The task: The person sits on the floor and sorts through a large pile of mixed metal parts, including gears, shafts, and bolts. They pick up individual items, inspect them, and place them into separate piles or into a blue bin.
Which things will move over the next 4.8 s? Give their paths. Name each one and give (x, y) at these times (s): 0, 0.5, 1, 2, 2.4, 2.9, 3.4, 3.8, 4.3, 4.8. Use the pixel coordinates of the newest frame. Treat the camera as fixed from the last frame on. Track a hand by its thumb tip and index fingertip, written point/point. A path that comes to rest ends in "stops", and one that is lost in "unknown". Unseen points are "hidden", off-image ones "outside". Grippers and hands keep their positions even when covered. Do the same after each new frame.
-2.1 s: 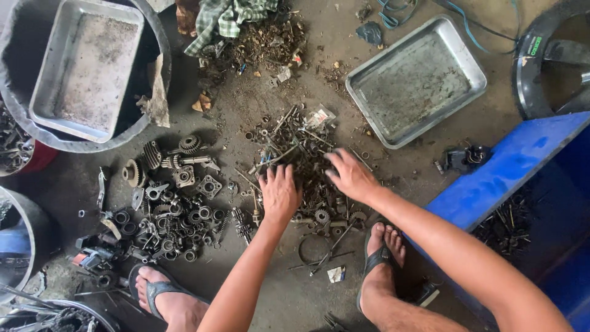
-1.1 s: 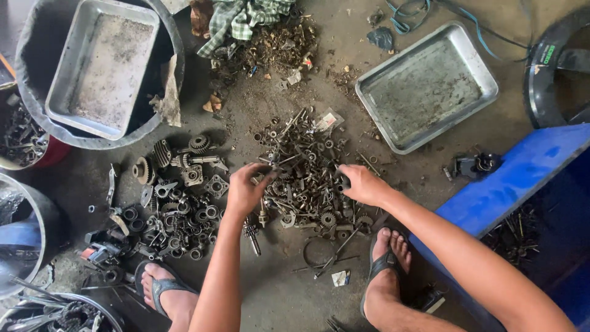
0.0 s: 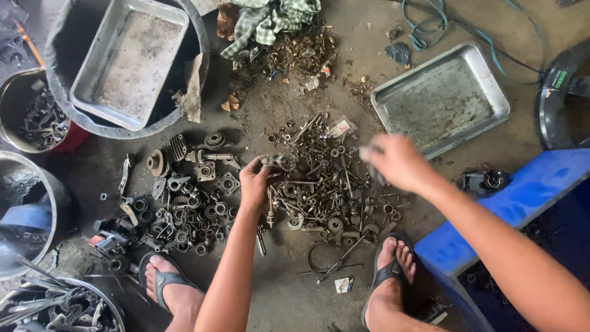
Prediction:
metal part with tangled wires: (281, 163) (291, 175) (354, 165) (442, 178) (471, 182) stops
dark flat metal bar: hidden hidden hidden hidden (374, 176) (407, 196) (425, 183) stops
left hand: (276, 161)/(275, 156) (269, 155)/(286, 160) (269, 154)/(269, 150) (256, 157)/(263, 155) (271, 160)/(277, 158) (266, 161)/(272, 158) (287, 171)/(300, 153) (321, 188)/(321, 182) (267, 120)/(257, 112) (307, 179)/(306, 167)
right hand: (368, 156)/(369, 155) (308, 188)/(304, 160) (346, 169)/(349, 153) (432, 183)/(440, 170) (383, 191)/(386, 185) (398, 197)/(406, 193) (362, 200)/(359, 187) (361, 188)/(362, 185) (376, 177)/(377, 173) (369, 194)/(367, 191)

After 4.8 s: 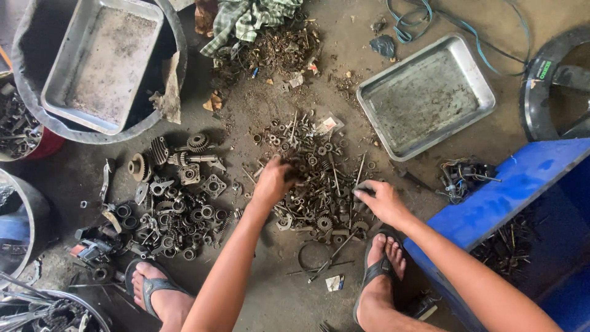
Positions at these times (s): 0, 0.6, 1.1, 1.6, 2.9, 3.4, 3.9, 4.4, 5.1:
left hand: (296, 182)/(294, 169) (288, 182)/(282, 171) (309, 194)/(298, 184) (329, 205)/(319, 197) (283, 175)/(281, 166) (269, 164)/(265, 156) (297, 136)/(285, 129) (277, 161)/(276, 155) (293, 181)/(292, 166)
right hand: (358, 195)/(356, 191) (349, 200)/(347, 198) (342, 204)/(338, 199) (331, 205)/(329, 191) (339, 206)/(337, 194) (339, 202)/(338, 199) (338, 174)/(338, 161) (339, 167)/(341, 149) (336, 189)/(334, 168)

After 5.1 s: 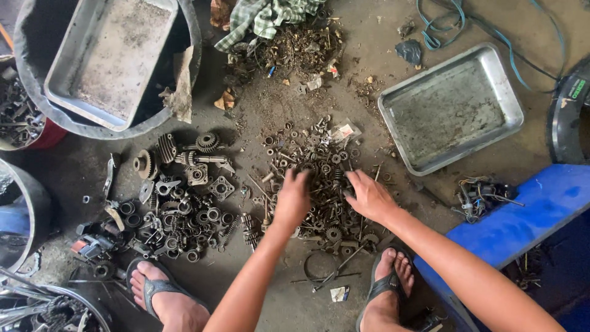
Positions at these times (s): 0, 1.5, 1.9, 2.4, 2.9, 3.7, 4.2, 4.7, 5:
small gear with slotted hub: hidden hidden hidden (280, 195) (321, 214) (349, 245) (352, 229) (322, 216) (194, 189)
left hand: (305, 186)/(305, 170) (329, 198)/(329, 188) (315, 203)/(317, 191) (284, 204)/(274, 186) (317, 217)/(306, 188) (343, 226)/(322, 184) (354, 240)/(346, 207) (329, 215)/(327, 198) (213, 204)/(216, 191)
right hand: (348, 196)/(347, 175) (341, 203)/(343, 187) (347, 198)/(352, 184) (369, 196)/(368, 190) (334, 220)/(337, 204) (347, 241)/(357, 220) (362, 217)/(366, 228) (348, 227)/(349, 228) (357, 217)/(354, 216)

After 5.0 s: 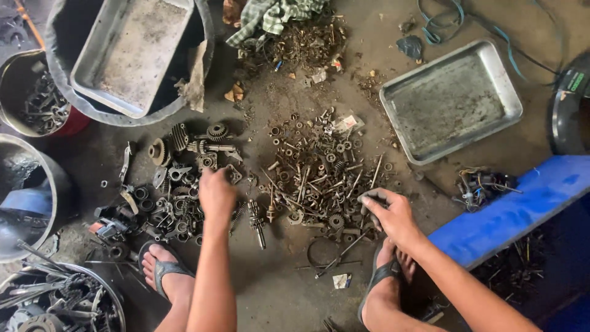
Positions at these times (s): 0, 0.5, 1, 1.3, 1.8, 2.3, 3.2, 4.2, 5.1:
small dark toothed gear: hidden hidden (294, 176) (315, 187) (338, 198) (344, 202) (346, 203) (316, 189) (340, 200)
small shiny toothed gear: (336, 221) (336, 221) (341, 214) (352, 214) (366, 208) (370, 210) (370, 210) (358, 203) (343, 201)
left hand: (225, 186)/(228, 174) (300, 174)/(307, 164) (310, 180)/(306, 168) (320, 195)/(316, 193) (335, 202)/(332, 204) (333, 205)/(320, 183) (336, 206)/(329, 173) (329, 190)/(327, 178) (335, 184)/(347, 185)
right hand: (364, 201)/(362, 200) (365, 201)/(364, 199) (347, 232)/(340, 213) (341, 225)/(344, 211) (377, 208)/(375, 210) (385, 214)/(373, 203) (386, 215)/(374, 201) (370, 205)/(368, 205) (351, 211)/(352, 195)

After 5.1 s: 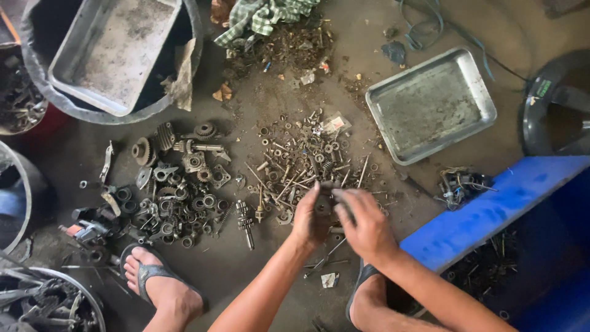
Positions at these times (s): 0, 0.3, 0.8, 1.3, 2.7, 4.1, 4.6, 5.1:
bunch of thin metal pins: hidden hidden hidden hidden (338, 187) (342, 191) (352, 174) (429, 113)
left hand: (318, 183)/(329, 183) (319, 193)/(321, 199) outside (237, 149)/(233, 144) (329, 213)/(328, 206) (286, 166)/(284, 161) (349, 177)/(339, 169) (330, 165)/(334, 148)
right hand: (335, 207)/(336, 191) (331, 213)/(333, 196) (361, 205)/(362, 192) (347, 205)/(348, 196) (334, 183)/(330, 188) (337, 192)/(341, 206) (355, 168)/(347, 174) (442, 121)/(430, 120)

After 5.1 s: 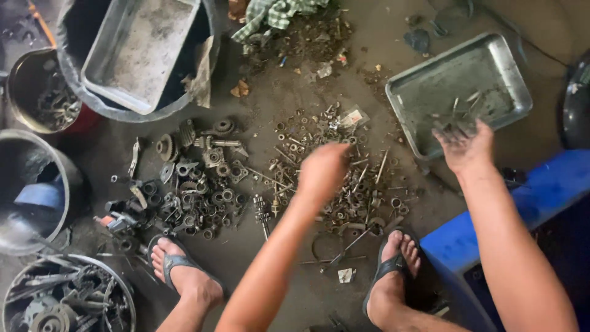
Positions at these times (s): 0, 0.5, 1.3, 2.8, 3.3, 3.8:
short metal cylinder: hidden hidden hidden (344, 171) (370, 129) (452, 67)
left hand: (343, 166)/(348, 149) (335, 182)/(330, 170) (254, 163)/(255, 154) (346, 169)/(341, 176) (384, 139)/(376, 132) (336, 154)/(338, 144)
right hand: (474, 119)/(460, 118) (392, 158)/(396, 155) (390, 170)/(393, 168) (363, 181)/(369, 175) (355, 183)/(365, 174) (378, 170)/(383, 167)

